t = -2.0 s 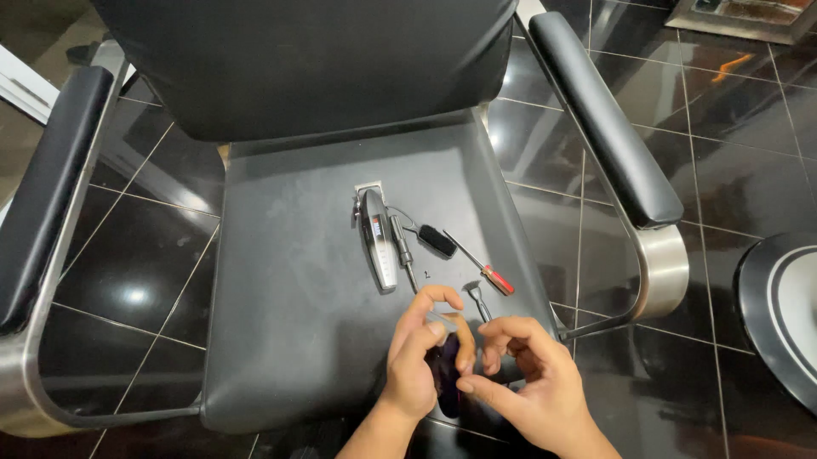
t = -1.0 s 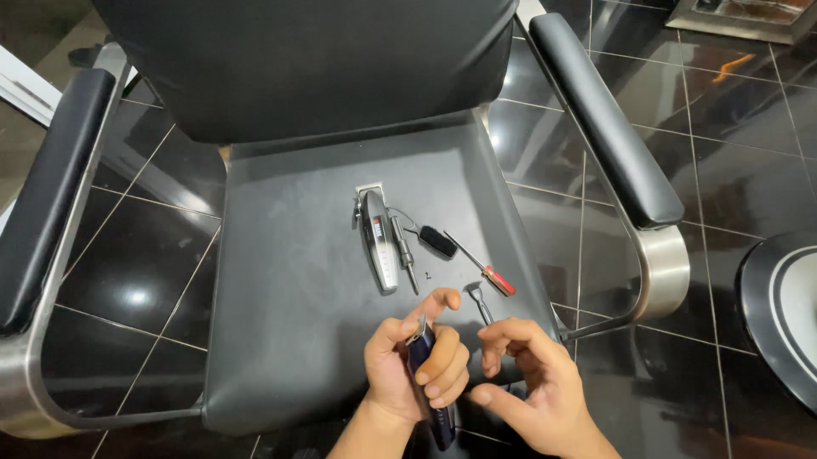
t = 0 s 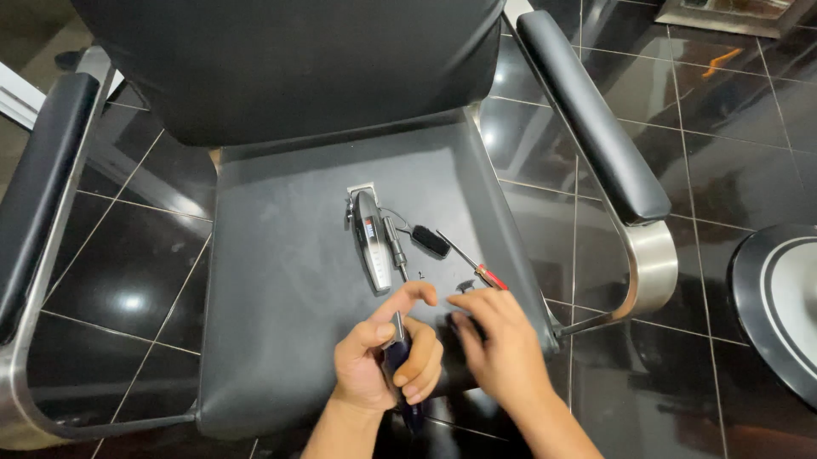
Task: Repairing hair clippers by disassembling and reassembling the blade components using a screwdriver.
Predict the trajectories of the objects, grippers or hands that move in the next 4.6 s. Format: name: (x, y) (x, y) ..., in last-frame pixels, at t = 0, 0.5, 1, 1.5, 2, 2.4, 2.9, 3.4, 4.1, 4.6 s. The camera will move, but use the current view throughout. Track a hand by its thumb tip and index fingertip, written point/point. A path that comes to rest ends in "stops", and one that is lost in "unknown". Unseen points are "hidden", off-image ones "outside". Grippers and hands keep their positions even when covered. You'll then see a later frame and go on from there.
dark blue hair trimmer with silver blade: (403, 370) (421, 344) (425, 345) (406, 337) (416, 338) (418, 335) (412, 338) (426, 342) (436, 350) (436, 345)
tiny metal screw: (420, 272) (420, 272) (420, 272) hidden hidden hidden (453, 338) hidden hidden (460, 335)
left hand: (383, 325)/(435, 304) (422, 319)/(433, 302) (430, 321)/(436, 303) (404, 310)/(413, 292) (416, 313)/(423, 294) (415, 307)/(424, 294) (408, 307)/(417, 293) (425, 321)/(432, 300) (436, 328)/(448, 303) (434, 322)/(444, 298)
right hand: (457, 318)/(454, 299) (429, 338)/(420, 277) (427, 341)/(421, 294) (433, 316)/(425, 286) (446, 313)/(445, 297) (449, 323)/(446, 314) (457, 342)/(469, 336) (460, 337)/(461, 331) (459, 348)/(456, 334) (473, 345)/(486, 335)

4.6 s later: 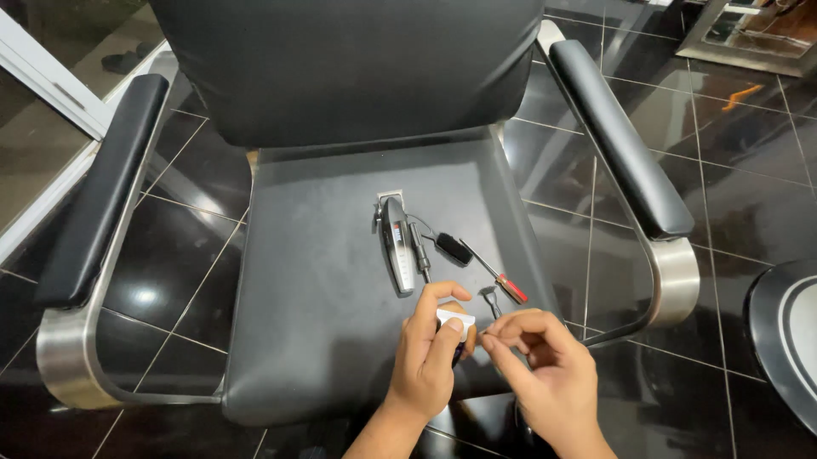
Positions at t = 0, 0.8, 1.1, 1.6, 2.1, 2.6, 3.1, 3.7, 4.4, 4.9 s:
left hand: (457, 320)/(467, 299) (462, 321)/(474, 299) (462, 321)/(476, 297) (465, 324)/(488, 304) (471, 326)/(495, 313) (469, 322)/(486, 303) (466, 323)/(488, 311) stops
right hand: (491, 346)/(504, 337) (478, 347)/(494, 335) (479, 346)/(492, 334) (479, 348)/(496, 338) (483, 349)/(503, 338) (482, 352)/(496, 339) (478, 355)/(485, 338) (476, 355)/(481, 332) (477, 347)/(482, 329) (476, 347)/(478, 327)

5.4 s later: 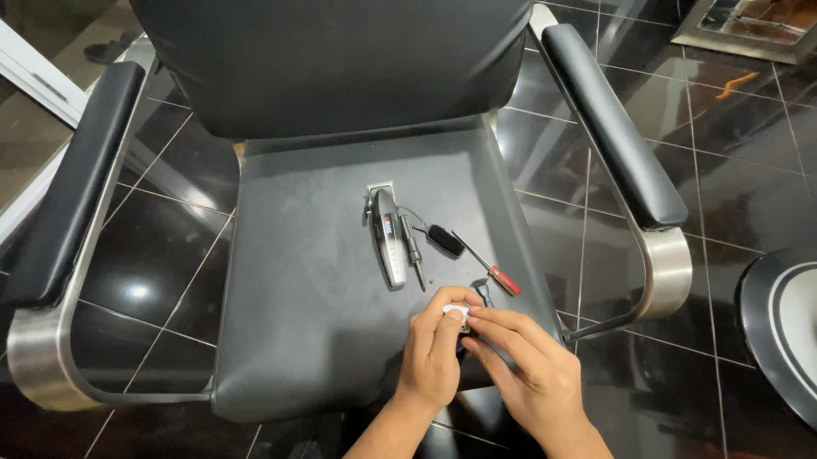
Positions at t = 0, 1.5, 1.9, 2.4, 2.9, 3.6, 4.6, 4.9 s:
red-handled screwdriver: (490, 269) (577, 333) (561, 333) (561, 334) (559, 333) (537, 362) (554, 353) (542, 358)
right hand: (469, 341)/(476, 317) (630, 337)/(631, 324) (609, 337)/(613, 323) (607, 337)/(615, 320) (605, 338)/(612, 319) (566, 381)/(599, 352) (590, 364)/(612, 347) (568, 365)/(609, 353)

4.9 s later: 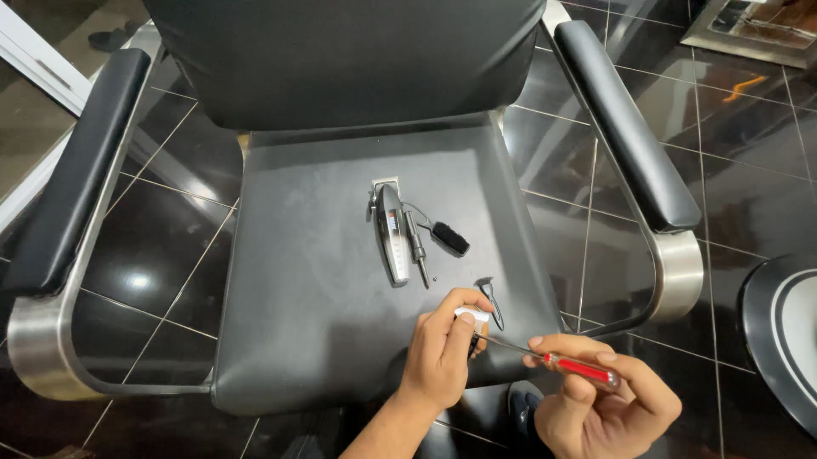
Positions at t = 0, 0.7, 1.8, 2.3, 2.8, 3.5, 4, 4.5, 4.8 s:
dark blue hair trimmer with silver blade: (474, 334) (484, 338) (493, 342) stops
left hand: (467, 312)/(489, 313) (481, 318)/(498, 318) (489, 325)/(506, 325) stops
right hand: (573, 367)/(615, 356) (548, 366)/(609, 354) (550, 354)/(613, 343) (566, 343)/(616, 334) (555, 337)/(598, 321) (577, 349)/(592, 322) (549, 339)/(583, 323) (555, 336)/(597, 320) (551, 335)/(611, 323)

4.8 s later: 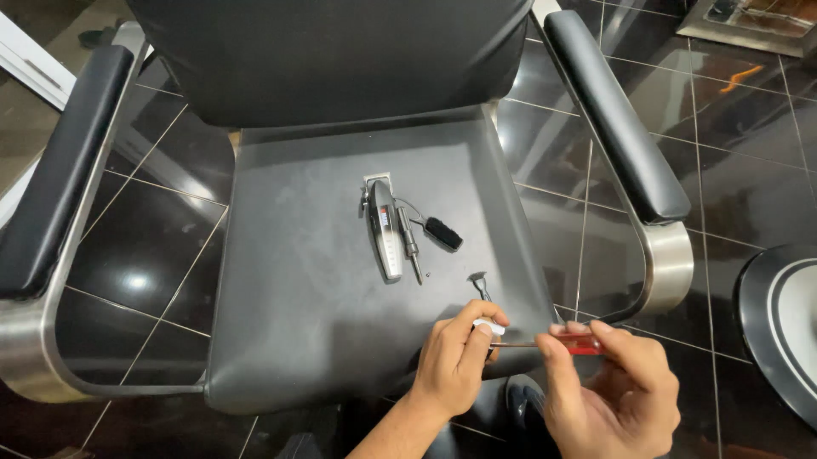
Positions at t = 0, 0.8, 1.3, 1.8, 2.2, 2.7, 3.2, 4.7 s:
red-handled screwdriver: (546, 344) (547, 346) (547, 341) (549, 342) (550, 345) (549, 344) (548, 340) (560, 362)
right hand: (546, 332)/(605, 319) (571, 343)/(595, 325) (551, 329)/(590, 313) (560, 337)/(604, 315) (567, 342)/(591, 316) (567, 340)/(589, 308) (553, 328)/(585, 303) (553, 344)/(582, 327)

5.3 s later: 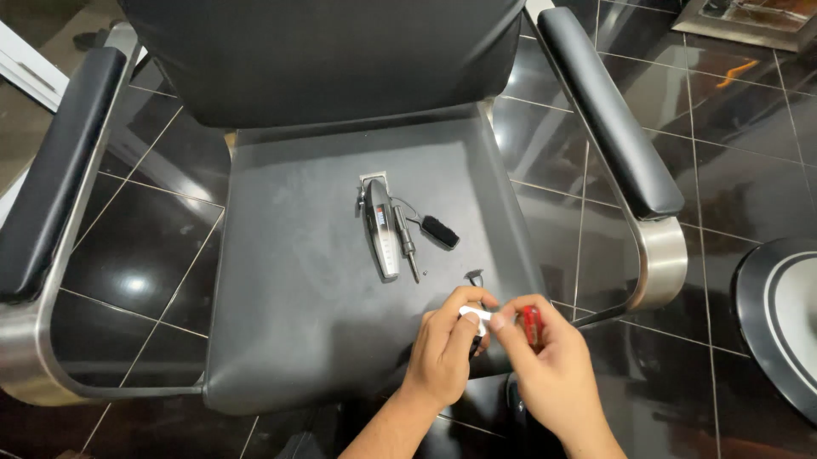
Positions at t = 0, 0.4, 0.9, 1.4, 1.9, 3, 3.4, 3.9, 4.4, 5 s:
dark blue hair trimmer with silver blade: (475, 334) (476, 335) (473, 339) (469, 333) (411, 325) (418, 333) (429, 329) (432, 332) stops
red-handled screwdriver: (530, 326) (524, 326) (521, 325) (515, 322) (451, 305) (465, 298) (469, 341) (470, 335) (467, 329) (465, 328)
left hand: (472, 311)/(493, 308) (474, 313)/(494, 308) (463, 309)/(489, 301) (458, 303)/(476, 291) (395, 298)/(413, 278) (404, 304)/(426, 282) (416, 304)/(435, 279) (420, 309)/(441, 284) stops
right hand: (497, 321)/(499, 325) (488, 322)/(488, 326) (484, 322)/(487, 328) (479, 318)/(481, 328) (442, 304)/(441, 281) (452, 292)/(451, 288) (434, 338)/(433, 320) (437, 334)/(441, 318) (442, 329)/(444, 317) (444, 327)/(444, 313)

